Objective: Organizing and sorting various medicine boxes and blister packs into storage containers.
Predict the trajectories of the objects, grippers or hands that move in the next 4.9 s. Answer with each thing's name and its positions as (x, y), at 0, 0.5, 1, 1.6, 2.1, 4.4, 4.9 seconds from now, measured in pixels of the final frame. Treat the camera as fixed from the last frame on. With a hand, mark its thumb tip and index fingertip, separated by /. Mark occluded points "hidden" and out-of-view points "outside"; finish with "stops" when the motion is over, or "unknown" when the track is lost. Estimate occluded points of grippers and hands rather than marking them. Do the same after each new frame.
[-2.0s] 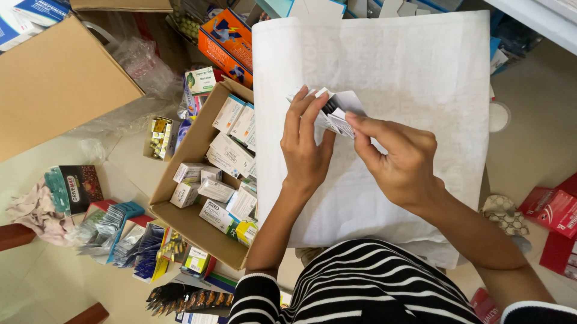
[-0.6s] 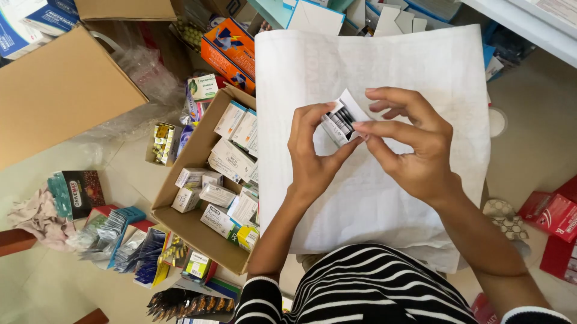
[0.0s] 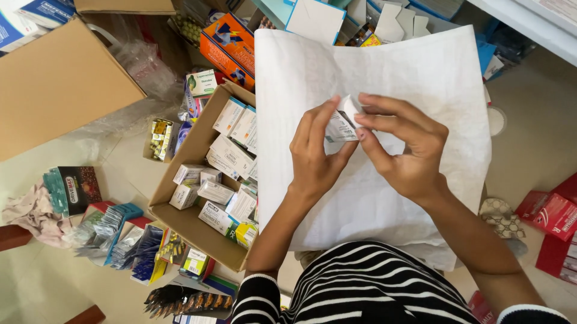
small white medicine box with green geometric pattern: (343, 122) (345, 121) (346, 124) (371, 134) (374, 146) hidden hidden
left hand: (357, 135)/(337, 101) (358, 132)/(341, 100) (357, 136)/(342, 99) (377, 168)/(352, 90) (380, 193)/(357, 103) outside unknown
right hand: (358, 129)/(360, 113) (362, 126)/(362, 118) (362, 133)/(354, 118) (385, 110)/(384, 93) (388, 109)/(379, 99) unknown

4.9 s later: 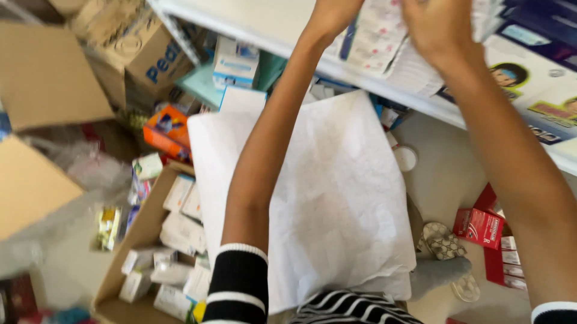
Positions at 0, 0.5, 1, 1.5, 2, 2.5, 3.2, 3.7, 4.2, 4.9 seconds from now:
white medicine box with blue end: (197, 283) (197, 283) (197, 283) (192, 272) (128, 259) (191, 225) (236, 223) (255, 223) (250, 215) (252, 221)
right hand: (407, 5)/(414, 8) (187, 190)/(176, 181) (193, 260)/(183, 253) (208, 266)/(199, 262) (162, 236)/(159, 226) (238, 195)/(227, 185) (280, 218)/(265, 191) (305, 210)/(288, 206) (297, 217)/(284, 217) (281, 239)/(275, 212)

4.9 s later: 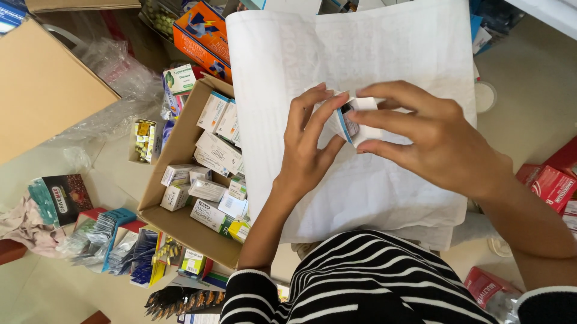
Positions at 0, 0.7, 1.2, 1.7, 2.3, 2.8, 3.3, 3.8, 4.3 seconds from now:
white medicine box with blue end: (348, 121) (348, 113) (343, 110) (341, 105) (320, 106) (312, 100) (310, 92) (315, 92) (315, 86)
folded paper leaflet: (352, 124) (382, 147) (447, 149) (351, 140) (348, 114) (344, 107) (346, 117) (353, 100) hidden
left hand: (348, 134)/(346, 96) (355, 128)/(349, 100) (348, 123)/(340, 98) (346, 125)/(341, 93) (338, 115)/(315, 101) (328, 110)/(321, 102) (326, 107)/(317, 92) (335, 102)/(326, 94) (337, 99)/(328, 88)
right hand: (361, 152)/(358, 119) (397, 172)/(412, 164) (476, 145)/(488, 120) (372, 144)/(373, 136) (363, 125)/(368, 121) (354, 124)/(352, 116) (347, 120)/(350, 115) (361, 105)/(368, 108) (351, 113)/(351, 95)

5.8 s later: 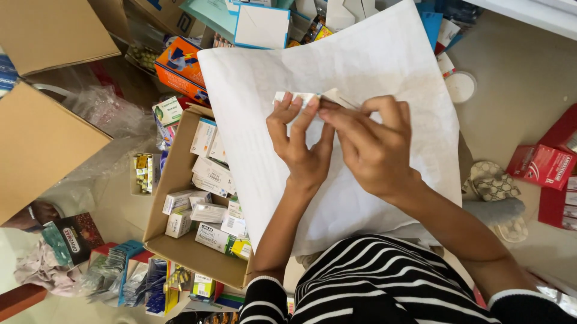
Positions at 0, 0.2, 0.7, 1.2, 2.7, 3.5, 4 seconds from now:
white medicine box with blue end: (305, 101) (313, 105) (330, 118) (330, 121) (341, 126) (367, 130) (348, 130)
left hand: (329, 115)/(312, 99) (331, 122)/(289, 92) (348, 130)/(324, 111) (346, 131)/(316, 106) (357, 128)/(328, 100) (361, 187)/(341, 118) (347, 159)/(331, 131)
right hand: (338, 125)/(325, 112) (341, 132)/(329, 117) (341, 135)/(349, 96) (347, 128)/(347, 114) (354, 119)/(344, 100) (381, 82)/(372, 82) (394, 90)/(363, 89)

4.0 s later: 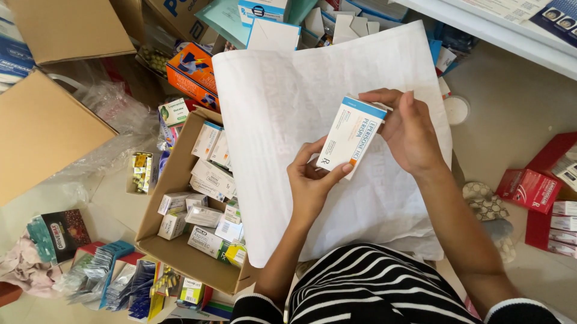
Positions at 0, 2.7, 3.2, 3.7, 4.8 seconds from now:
left hand: (349, 165)/(335, 139) outside unknown
right hand: (396, 100)/(368, 99) outside unknown

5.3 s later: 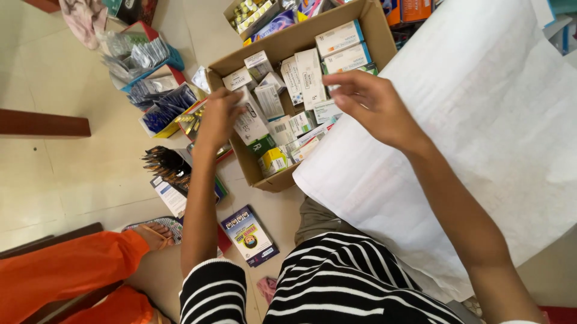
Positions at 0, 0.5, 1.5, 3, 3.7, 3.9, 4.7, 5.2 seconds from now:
large white and dark green aspirin box: (250, 121) (494, 123) (562, 187) outside (560, 191) (559, 193) outside outside
left hand: (245, 111)/(243, 94) (425, 132)/(421, 79) (547, 224)/outside (563, 228)/outside (546, 215)/(550, 214) (542, 213)/outside (569, 187)/outside (575, 193)/outside
right hand: (337, 99)/(327, 80) (511, 166)/(569, 132) outside outside outside outside outside outside

